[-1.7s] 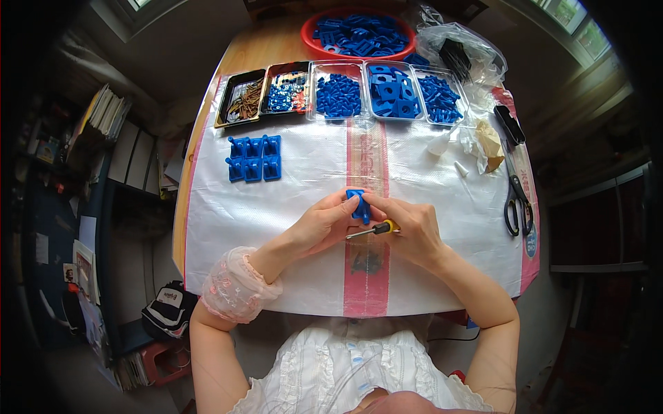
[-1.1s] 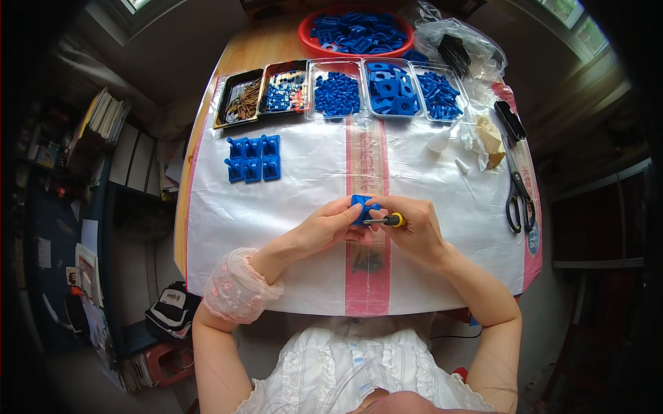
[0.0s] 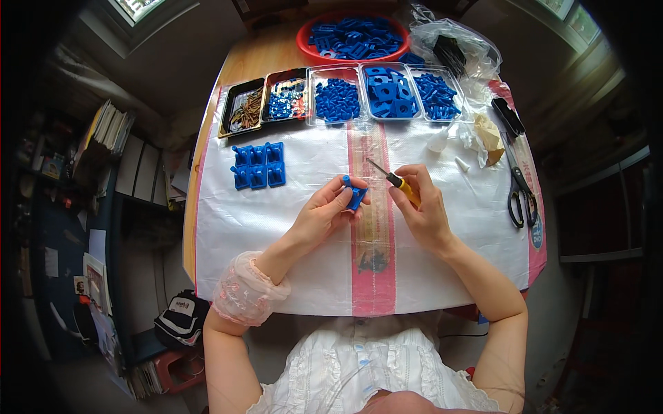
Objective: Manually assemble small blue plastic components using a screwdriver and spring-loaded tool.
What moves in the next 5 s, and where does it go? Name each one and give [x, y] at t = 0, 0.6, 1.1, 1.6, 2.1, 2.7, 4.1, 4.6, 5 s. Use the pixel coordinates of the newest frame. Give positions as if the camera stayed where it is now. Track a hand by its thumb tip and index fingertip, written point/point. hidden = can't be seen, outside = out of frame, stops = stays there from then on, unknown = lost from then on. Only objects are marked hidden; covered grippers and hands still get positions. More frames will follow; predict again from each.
yellow-handled screwdriver: [398, 182] [387, 193] [389, 195] [390, 200] [408, 175] [449, 180] [489, 186] stops
blue plastic assembly with square base: [354, 196] [342, 182] [345, 187] [347, 187] [341, 178] [349, 180] [354, 187] [362, 190] [365, 191]
left hand: [348, 189]/[363, 183] [333, 173]/[342, 172] [342, 180]/[350, 179] [345, 183]/[352, 182] [353, 187]/[345, 165] [357, 191]/[352, 167] [364, 191]/[362, 175] [366, 192]/[373, 185] [370, 193]/[376, 187]
right hand: [391, 190]/[399, 173] [387, 201]/[388, 188] [394, 204]/[391, 194] [391, 207]/[393, 197] [407, 183]/[413, 176] [456, 187]/[458, 181] [409, 192]/[412, 187] [367, 178]/[365, 173] [367, 178]/[366, 176]

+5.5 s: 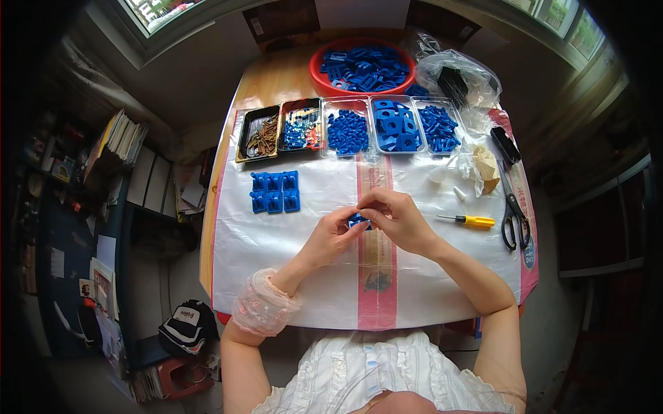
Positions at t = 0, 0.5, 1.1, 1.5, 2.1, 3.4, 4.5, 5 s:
blue plastic assembly with square base: [358, 220] [357, 219] [352, 218] [350, 216] [355, 216] [356, 219] [339, 199] [343, 207]
left hand: [363, 225]/[368, 215] [366, 226]/[371, 210] [362, 226]/[362, 211] [361, 221]/[356, 207] [360, 223]/[358, 209] [362, 228]/[360, 211] [346, 207]/[336, 195] [345, 215]/[340, 198]
right hand: [363, 212]/[361, 209] [363, 213]/[361, 210] [360, 219]/[357, 208] [360, 216]/[359, 210] [362, 215]/[360, 209] [363, 220]/[361, 213] [364, 212]/[365, 192] [365, 210]/[365, 194]

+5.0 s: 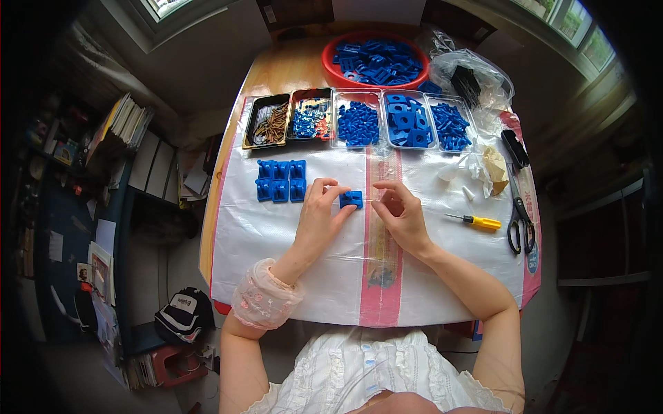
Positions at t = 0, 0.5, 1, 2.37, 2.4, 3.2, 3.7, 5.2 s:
blue plastic assembly with square base: [351, 200] [355, 203] [356, 211] stops
left hand: [353, 208]/[348, 191] [353, 206]/[356, 197] [353, 210]/[358, 203] [359, 222]/[358, 202] [359, 222]/[358, 202] [356, 221]/[358, 203] [354, 222]/[357, 204] [359, 226]/[354, 200]
right hand: [373, 204]/[375, 188] [368, 212]/[366, 196] [368, 213]/[363, 202] [371, 213]/[367, 202] [371, 213]/[367, 202] [363, 214]/[363, 206] [360, 213]/[363, 210] [372, 154]/[372, 143]

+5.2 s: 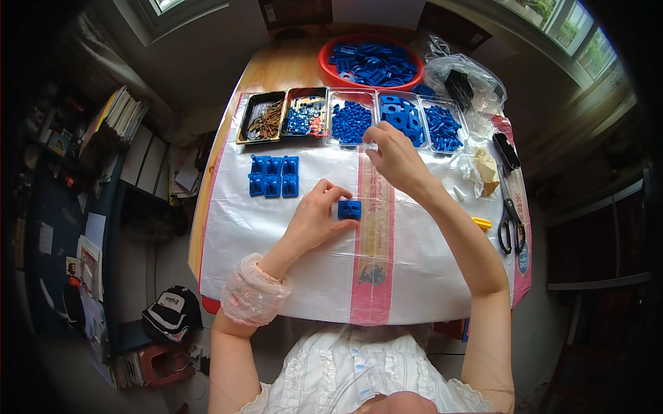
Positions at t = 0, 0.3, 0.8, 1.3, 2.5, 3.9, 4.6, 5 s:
right hand: [369, 152]/[368, 141] [346, 133]/[344, 118] [345, 126]/[346, 122] [347, 131]/[349, 127] [379, 177]/[376, 170] [375, 180]/[373, 170] stops

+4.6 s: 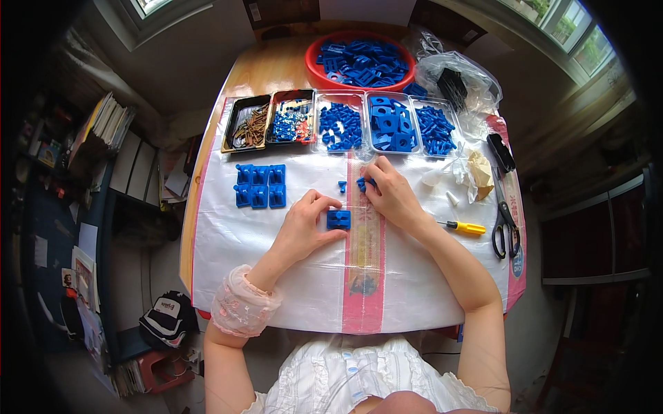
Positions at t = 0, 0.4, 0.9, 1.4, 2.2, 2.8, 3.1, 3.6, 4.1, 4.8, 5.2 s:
right hand: [368, 186]/[366, 175] [368, 186]/[367, 176] [368, 186]/[366, 176] [368, 186]/[367, 176] [369, 188]/[356, 177] [367, 187]/[358, 176] [367, 186]/[358, 173] [372, 188]/[362, 174] [375, 190]/[367, 176] [333, 188]/[332, 182] [345, 189]/[344, 183]

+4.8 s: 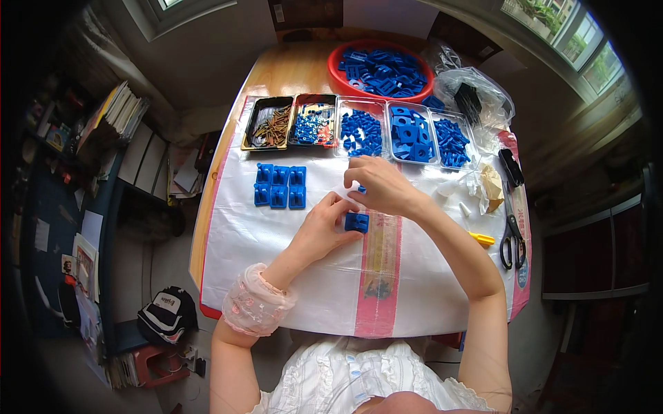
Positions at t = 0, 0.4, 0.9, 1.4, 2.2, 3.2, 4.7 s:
right hand: [354, 193]/[353, 187] [365, 194]/[364, 189] [328, 126]/[323, 122] [322, 130]/[317, 118] [305, 127]/[299, 124] [309, 138]/[304, 134] [366, 184]/[364, 179]

